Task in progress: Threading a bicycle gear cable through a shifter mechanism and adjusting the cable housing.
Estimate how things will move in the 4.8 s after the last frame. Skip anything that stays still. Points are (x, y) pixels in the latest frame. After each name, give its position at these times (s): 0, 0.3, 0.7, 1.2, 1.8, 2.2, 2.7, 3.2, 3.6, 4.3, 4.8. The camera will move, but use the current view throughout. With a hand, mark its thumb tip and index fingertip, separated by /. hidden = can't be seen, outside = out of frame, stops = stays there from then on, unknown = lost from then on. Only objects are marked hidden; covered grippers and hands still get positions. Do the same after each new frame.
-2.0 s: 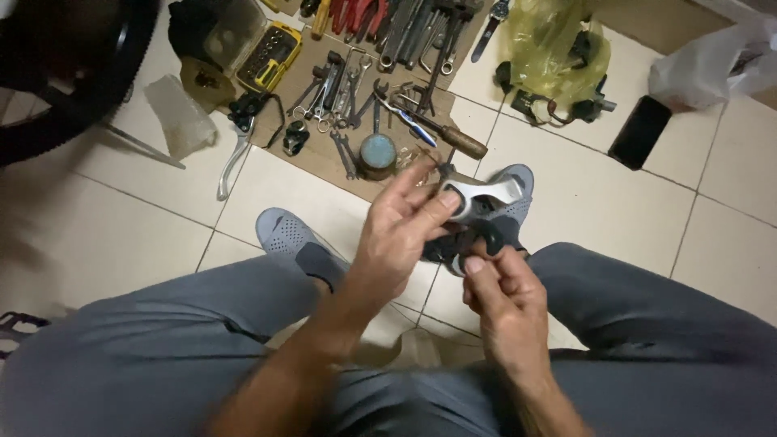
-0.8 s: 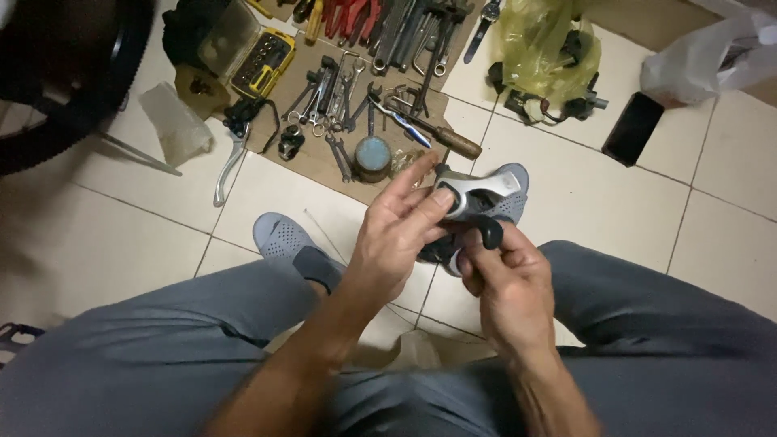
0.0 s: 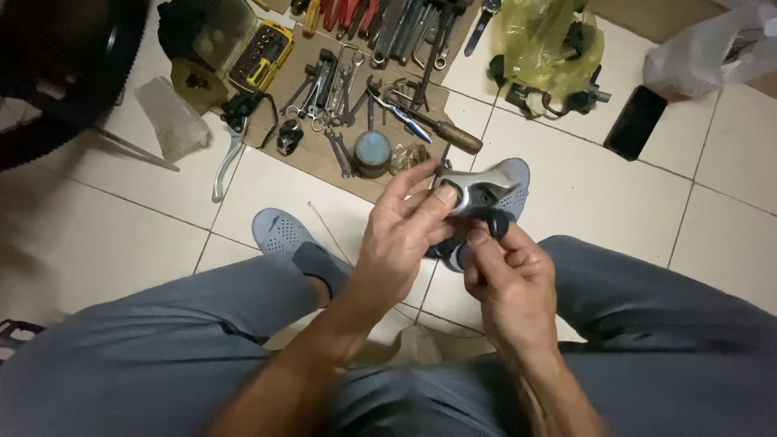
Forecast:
silver and black bicycle gear shifter: (474, 198) (477, 204) (482, 208) (484, 210) (477, 208) (461, 206) (466, 227) (472, 240) (462, 237) (451, 241) (463, 250)
thin steel gear cable: (336, 243) (336, 243) (336, 245) (334, 242) (329, 245) (324, 243) (497, 194) (518, 201) (338, 223) (583, 159) (504, 222)
left hand: (449, 189)/(439, 164) (457, 202)/(442, 165) (462, 209)/(453, 174) (463, 210)/(453, 172) (467, 210)/(450, 172) (463, 213)/(467, 169) (473, 235)/(476, 201) (479, 251)/(482, 217) (469, 254)/(472, 214) (459, 254)/(463, 222) (467, 265)/(471, 235)
right hand: (475, 231)/(467, 231) (478, 231)/(472, 234) (477, 235)/(479, 239) (478, 238)/(475, 242) (467, 232)/(465, 226) (552, 205)/(551, 168) (507, 187)/(505, 198) (545, 163)/(541, 173) (741, 99)/(655, 84) outside/(760, 94) (553, 228)/(503, 220)

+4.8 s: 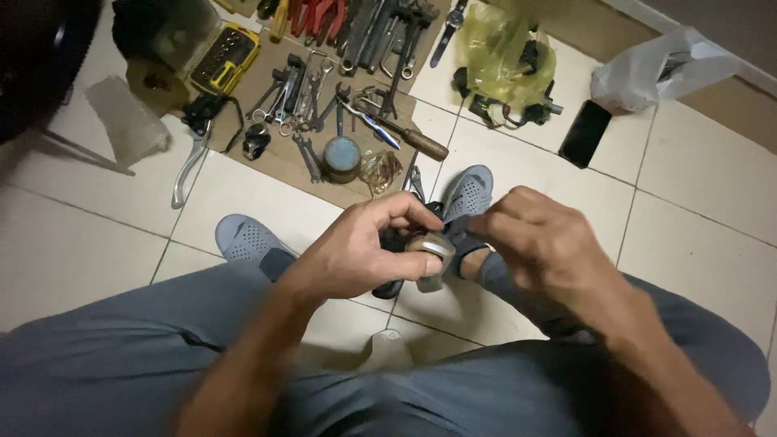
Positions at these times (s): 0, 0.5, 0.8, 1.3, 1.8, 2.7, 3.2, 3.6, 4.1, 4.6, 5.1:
silver and black bicycle gear shifter: (429, 251) (411, 243) (419, 243) (409, 247) (420, 246) (419, 248) (429, 255) (424, 265) (426, 253) (434, 253) (434, 230)
thin steel gear cable: (467, 225) (505, 178) (478, 144) (553, 180) (527, 172) (682, 181) (567, 178) (679, 131) (560, 192) (584, 203) (580, 216)
left hand: (433, 265)/(436, 237) (416, 251)/(425, 225) (426, 260)/(430, 226) (413, 260)/(423, 233) (426, 257)/(433, 225) (426, 262)/(433, 228) (429, 268)/(437, 234) (424, 280)/(441, 249) (426, 264)/(443, 221) (433, 264)/(442, 225) (449, 257)/(433, 194)
right hand: (511, 230)/(466, 222) (551, 169)/(587, 126) (467, 220)/(457, 215) (642, 147)/(648, 146) (468, 215)/(465, 216) (559, 180)/(569, 188) (479, 215)/(476, 226) (566, 167)/(561, 176) (471, 245)/(458, 221) (463, 240)/(449, 220) (471, 228)/(466, 214)

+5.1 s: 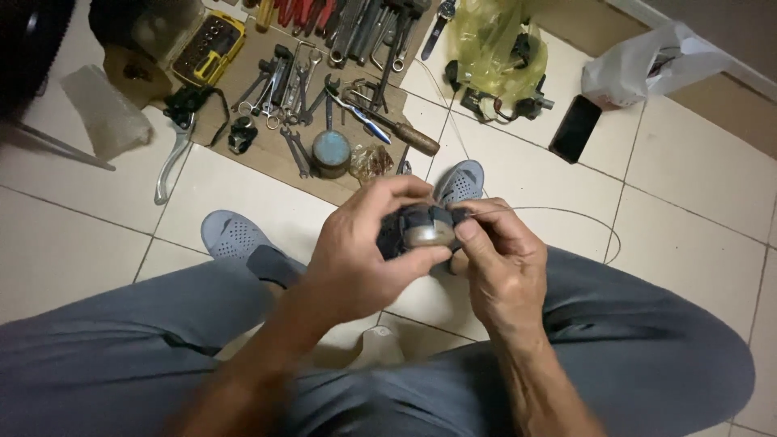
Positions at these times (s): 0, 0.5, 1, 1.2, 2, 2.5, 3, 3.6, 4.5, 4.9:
thin steel gear cable: (573, 212) (584, 215) (584, 209) (582, 208) (580, 207) (596, 215) (594, 210) (598, 205) (606, 212) (603, 220)
left hand: (441, 254)/(424, 190) (440, 251)/(434, 197) (437, 251)/(431, 202) (438, 249)/(433, 198) (439, 247)/(433, 202) (435, 247)/(435, 205) (435, 241)/(437, 205) (427, 229)/(431, 205) (406, 209)/(426, 197) (402, 202)/(418, 200)

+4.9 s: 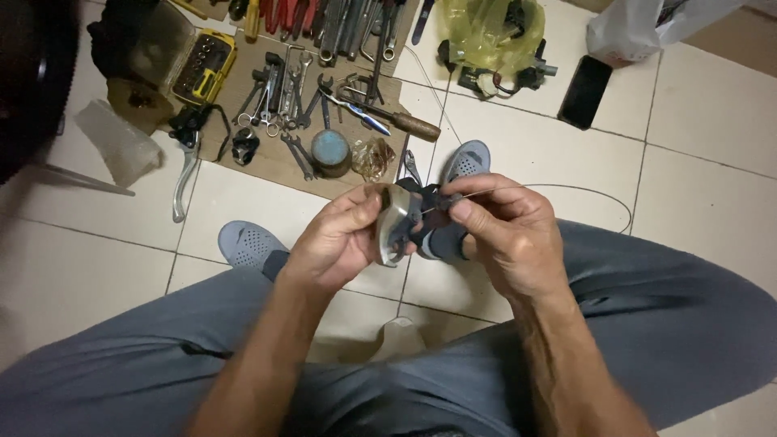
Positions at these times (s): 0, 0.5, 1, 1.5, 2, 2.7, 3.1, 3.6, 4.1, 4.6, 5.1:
silver and black bicycle gear shifter: (396, 222) (389, 216) (390, 213) (386, 210) (383, 210) (387, 211) (383, 205) (377, 204) stops
thin steel gear cable: (585, 189) (585, 197) (580, 204) (568, 210) (562, 210) (526, 230) (521, 231) (552, 215) (546, 223) (549, 208) (545, 210)
left hand: (382, 194)/(400, 190) (376, 187)/(395, 189) (375, 185)/(381, 188) (373, 178)/(375, 184) (375, 178)/(375, 185) (384, 185)/(380, 178) (413, 224)/(407, 179) (409, 226)/(400, 184) (411, 225)/(392, 180) (412, 226)/(394, 188) (381, 184)/(390, 185)
right hand: (445, 210)/(442, 189) (439, 218)/(437, 196) (434, 220)/(435, 197) (434, 223)/(441, 199) (433, 215)/(440, 198) (434, 208)/(432, 217) (433, 199)/(427, 230) (435, 212)/(427, 205) (427, 207)/(421, 203) (429, 199)/(422, 214) (419, 208)/(414, 207)

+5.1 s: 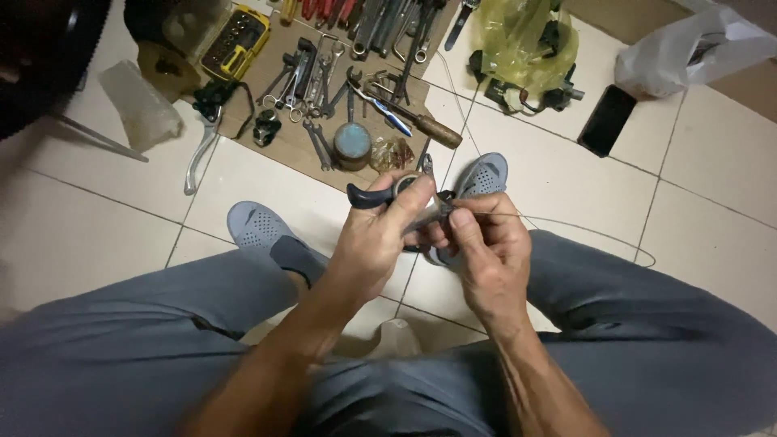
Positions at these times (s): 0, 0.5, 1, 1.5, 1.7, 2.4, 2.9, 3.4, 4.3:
thin steel gear cable: (588, 229) (584, 210) (569, 216) (577, 232) (585, 211) (576, 230) (576, 230) (569, 238) (581, 226)
left hand: (425, 182)/(431, 185) (444, 203)/(436, 189) (426, 185)/(429, 187) (437, 193)/(433, 189) (435, 190)/(433, 187) (426, 181)/(433, 185) (426, 182)/(435, 187) (431, 183)/(436, 191) (439, 192)/(440, 192)
right hand: (458, 211)/(451, 209) (464, 200)/(449, 222) (461, 209)/(449, 215) (464, 206)/(449, 221) (464, 202)/(449, 219) (460, 216)/(453, 206) (468, 217)/(464, 208) (469, 208)/(457, 224) (456, 217)/(457, 207)

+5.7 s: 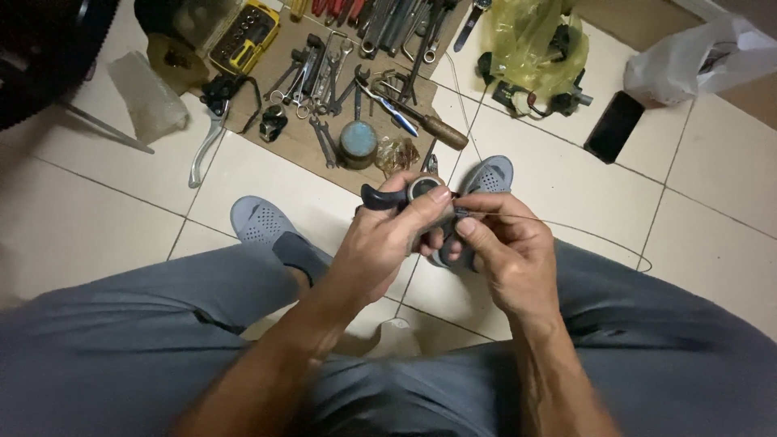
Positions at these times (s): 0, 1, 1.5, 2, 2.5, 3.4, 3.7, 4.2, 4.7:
thin steel gear cable: (592, 234) (591, 241) (585, 221) (591, 214) (592, 231) (581, 219) (586, 216) stops
left hand: (446, 193)/(445, 194) (440, 194)/(432, 195) (446, 207)/(437, 192) (439, 202)/(436, 188) (434, 185)/(434, 189) (433, 185)/(430, 184) (425, 176)/(426, 191) (432, 179)/(434, 185) (435, 212)/(439, 204)
right hand: (461, 223)/(457, 204) (466, 219)/(462, 213) (461, 214)/(456, 220) (460, 211)/(453, 221) (459, 210)/(456, 204) (456, 198)/(445, 205) (459, 203)/(456, 204) (465, 200)/(461, 203) (464, 202)/(462, 183)

